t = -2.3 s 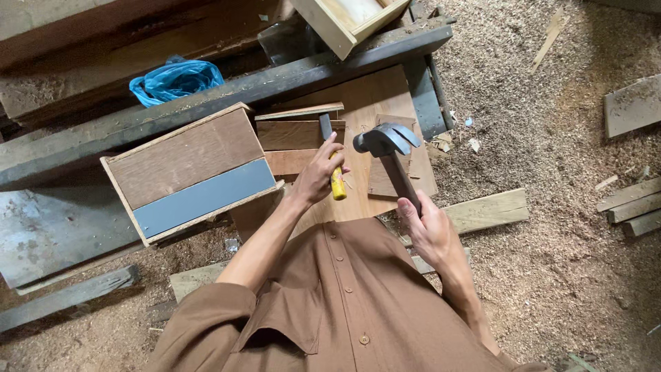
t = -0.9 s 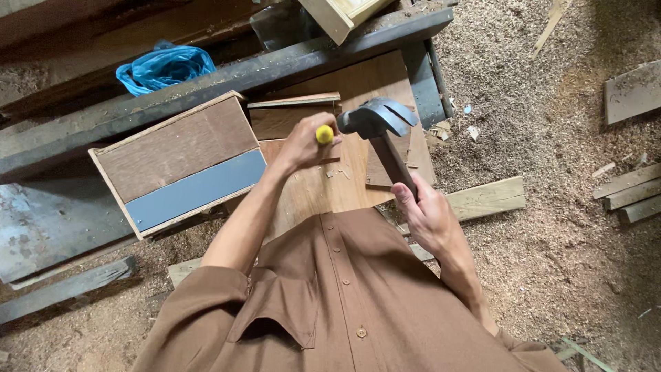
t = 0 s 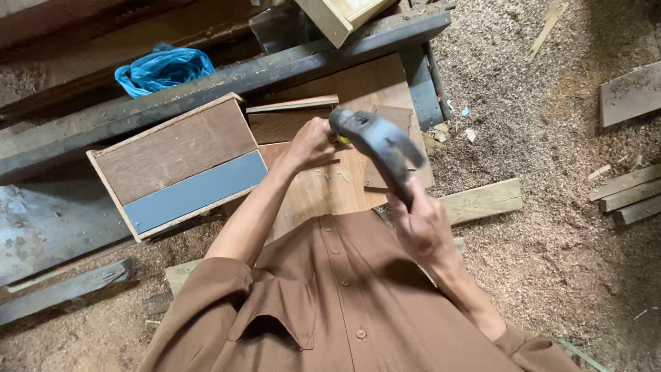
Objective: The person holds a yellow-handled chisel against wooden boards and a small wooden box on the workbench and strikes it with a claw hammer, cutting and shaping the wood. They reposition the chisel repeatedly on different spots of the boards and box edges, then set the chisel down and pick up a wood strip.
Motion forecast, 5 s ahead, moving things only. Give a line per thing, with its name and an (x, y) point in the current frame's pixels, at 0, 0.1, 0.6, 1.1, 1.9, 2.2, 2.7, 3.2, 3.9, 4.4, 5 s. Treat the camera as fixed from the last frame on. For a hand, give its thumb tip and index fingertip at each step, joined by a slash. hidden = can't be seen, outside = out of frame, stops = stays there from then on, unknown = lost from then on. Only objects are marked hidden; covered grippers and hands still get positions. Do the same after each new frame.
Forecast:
yellow-handled chisel: (341, 139) (336, 137) (351, 163) (312, 153) (328, 140) (367, 144) (341, 148) (304, 142) (297, 145) (293, 111) (261, 86)
claw hammer: (388, 165) (375, 160) (401, 154) (390, 160) (394, 161) (394, 161) (392, 161) (369, 163) (357, 180) (356, 172) (372, 166)
small assembly of joined wooden boards: (285, 126) (285, 126) (285, 126) (285, 126) (285, 126) (291, 122) (299, 117) (316, 112) (316, 112) (322, 111) (319, 116)
left hand: (348, 145)/(346, 138) (341, 141)/(343, 135) (344, 159)/(353, 155) (305, 154)/(311, 142) (320, 138)/(331, 127) (355, 129)/(368, 120) (336, 136)/(342, 130) (293, 140)/(301, 131) (296, 143)/(297, 132) (290, 109)/(293, 107) (279, 87)/(272, 90)
right hand: (389, 191)/(394, 182) (385, 188)/(391, 190) (404, 193)/(397, 202) (397, 194)/(397, 206) (402, 198)/(402, 206) (404, 198)/(402, 207) (401, 198)/(400, 209) (380, 198)/(386, 203) (370, 207)/(375, 201) (369, 202)/(376, 199) (380, 197)/(384, 196)

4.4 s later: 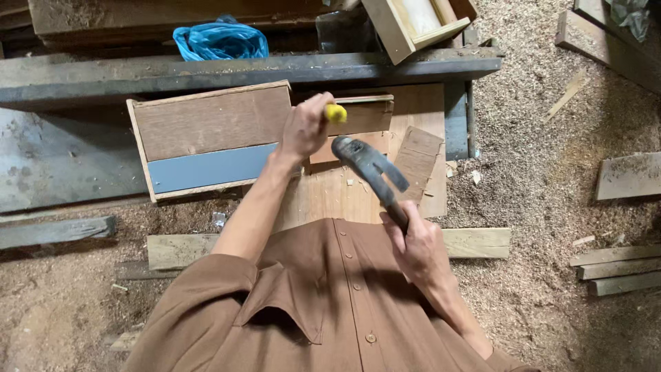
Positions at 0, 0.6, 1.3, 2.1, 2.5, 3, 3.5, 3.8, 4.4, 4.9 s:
yellow-handled chisel: (332, 113) (306, 81) (280, 74) (313, 94) (327, 89) (339, 94) (320, 100) (323, 132) (341, 149) (356, 150)
claw hammer: (380, 186) (398, 184) (398, 187) (387, 178) (401, 174) (396, 173) (403, 170) (399, 162) (393, 167) (404, 178)
left hand: (329, 109)/(333, 109) (324, 86)/(315, 87) (295, 77)/(287, 85) (326, 99)/(317, 99) (334, 96)/(325, 88) (339, 98)/(336, 79) (333, 107)/(324, 102) (340, 140)/(333, 137) (339, 151)/(342, 141) (344, 155)/(353, 139)
right hand: (387, 217)/(394, 216) (400, 215)/(403, 215) (402, 220)/(407, 226) (393, 212)/(401, 215) (406, 210)/(412, 221) (403, 209)/(406, 218) (406, 205)/(410, 216) (402, 200)/(406, 210) (396, 203)/(403, 213) (409, 217)/(409, 218)

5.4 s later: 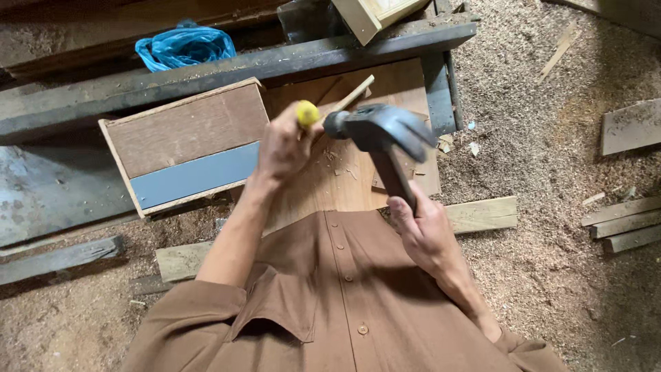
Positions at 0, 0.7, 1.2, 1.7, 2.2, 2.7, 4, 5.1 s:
yellow-handled chisel: (307, 116) (306, 138) (336, 158) (314, 136) (275, 93) (339, 164) (346, 147) (334, 126)
claw hammer: (386, 160) (421, 158) (422, 162) (413, 158) (408, 151) (414, 156) (406, 161) (416, 164)
small assembly of joined wooden boards: (337, 105) (339, 95) (320, 97) (319, 87) (322, 101) (339, 110) (339, 125) (320, 117)
left hand: (315, 126)/(312, 117) (328, 137)/(328, 135) (327, 152)/(340, 145) (328, 134)/(326, 129) (297, 97)/(296, 91) (338, 163)/(341, 153) (344, 151)/(339, 146) (350, 129)/(346, 125)
right hand: (391, 199)/(393, 206) (426, 196)/(416, 206) (425, 200)/(415, 208) (417, 197)/(409, 205) (413, 189)/(407, 200) (419, 191)/(413, 204) (412, 192)/(405, 205) (419, 196)/(412, 208)

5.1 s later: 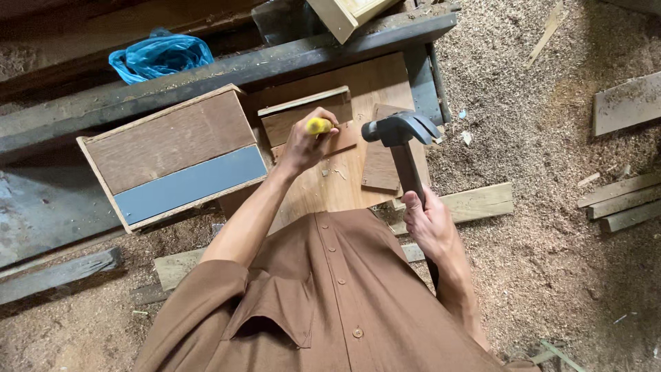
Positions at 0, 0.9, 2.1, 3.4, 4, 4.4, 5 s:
yellow-handled chisel: (319, 126) (331, 129) (329, 127) (332, 123) (338, 128) hidden hidden
claw hammer: (403, 160) (367, 151) (364, 146) (386, 157) (378, 148) (367, 143) (375, 149)
right hand: (408, 193)/(402, 204) (383, 185)/(384, 182) (373, 176)/(377, 175) (391, 194)/(395, 201) (385, 178)/(389, 176) (383, 177)/(387, 176) (395, 182)/(394, 180)

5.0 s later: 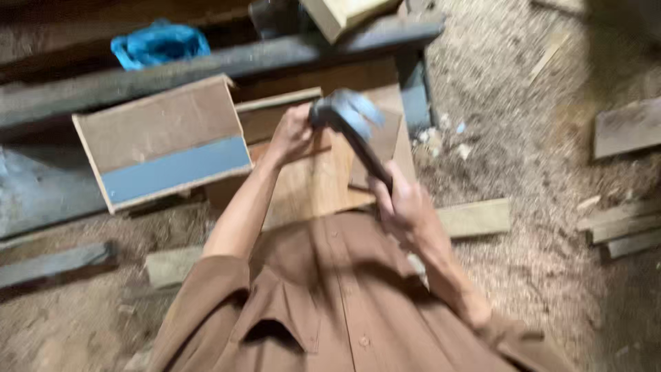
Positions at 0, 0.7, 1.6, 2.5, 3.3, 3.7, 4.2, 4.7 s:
yellow-handled chisel: hidden (313, 145) (296, 87) (315, 113) (330, 169) (320, 139) (325, 152) (317, 136)
claw hammer: (359, 145) (396, 163) (364, 159) (362, 162) (368, 172) (373, 188) (382, 202) (362, 181)
small assembly of joined wooden boards: (271, 121) (271, 121) (277, 110) (238, 116) (240, 109) stops
left hand: (319, 121)/(330, 114) (312, 147)/(317, 135) (300, 93)/(293, 81) (309, 108)/(315, 100) (323, 165)/(331, 155) (334, 155)/(342, 146) (319, 152)/(324, 140) (317, 141)/(322, 129)
right hand: (377, 178)/(377, 176) (380, 189)/(387, 191) (361, 189)/(358, 191) (363, 197)/(360, 203) (370, 205)/(362, 213) (373, 216)/(377, 220) (383, 229)/(377, 218) (364, 206)/(357, 212)

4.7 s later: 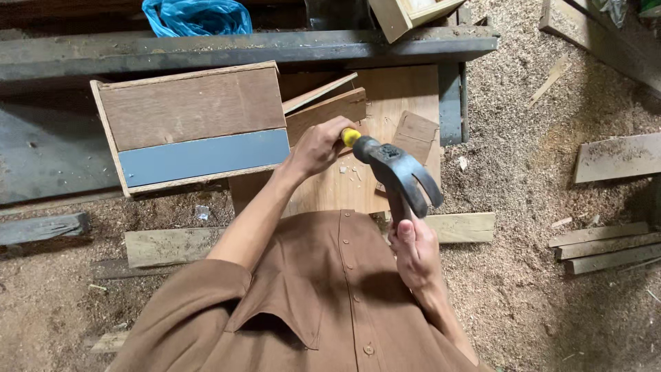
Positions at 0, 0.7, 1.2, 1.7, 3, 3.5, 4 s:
yellow-handled chisel: (349, 136) (340, 122) (344, 131) (336, 116) (323, 120) (325, 112) (341, 101)
claw hammer: (399, 192) (377, 168) (378, 175) (375, 161) (379, 172) (380, 167) (385, 168)
left hand: (349, 142)/(357, 130) (340, 126)/(342, 121) (336, 140)/(342, 131) (330, 133)/(336, 125) (328, 128)/(324, 123) (329, 121)/(327, 116) (336, 114)/(335, 109)
right hand: (402, 220)/(387, 222) (382, 202)/(376, 213) (383, 208)/(380, 222) (382, 197)/(378, 211) (391, 210)/(381, 221) (393, 207)/(383, 217) (398, 206)/(383, 215)

